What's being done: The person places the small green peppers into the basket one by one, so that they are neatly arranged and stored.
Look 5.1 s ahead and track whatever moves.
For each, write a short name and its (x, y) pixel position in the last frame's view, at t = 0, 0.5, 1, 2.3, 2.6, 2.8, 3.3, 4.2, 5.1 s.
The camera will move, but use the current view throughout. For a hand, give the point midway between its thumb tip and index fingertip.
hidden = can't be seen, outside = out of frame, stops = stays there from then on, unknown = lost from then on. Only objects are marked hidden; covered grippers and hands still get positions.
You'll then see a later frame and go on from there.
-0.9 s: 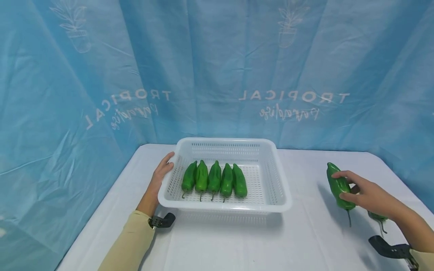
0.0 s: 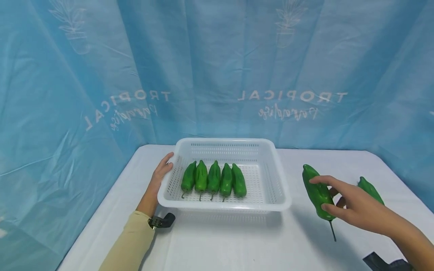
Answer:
small green pepper: (318, 193) (311, 187) (287, 186) (253, 161) (252, 165) (253, 166) (251, 174) (251, 182) (251, 180)
right hand: (317, 195) (309, 191) (287, 191) (250, 165) (247, 165) (248, 166) (246, 172) (248, 180) (268, 161)

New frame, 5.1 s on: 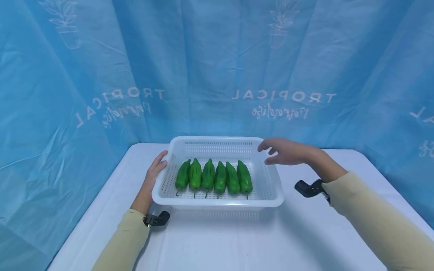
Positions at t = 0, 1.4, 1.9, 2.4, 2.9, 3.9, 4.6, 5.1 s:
small green pepper: hidden hidden (359, 196) (356, 196) (353, 197) (339, 187) (326, 177) (314, 163)

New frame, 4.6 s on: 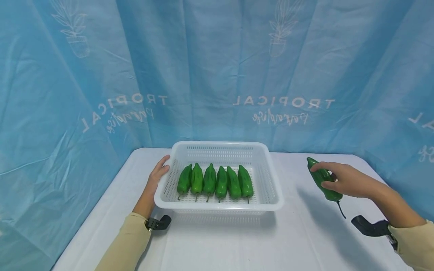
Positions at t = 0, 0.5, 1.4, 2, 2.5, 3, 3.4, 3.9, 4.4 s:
small green pepper: (324, 181) (311, 167) (271, 161) (261, 161) (253, 166) (253, 173) (251, 177) (251, 180) hidden
right hand: (317, 180) (303, 168) (264, 163) (254, 161) (247, 165) (246, 171) (245, 174) (245, 176) unknown

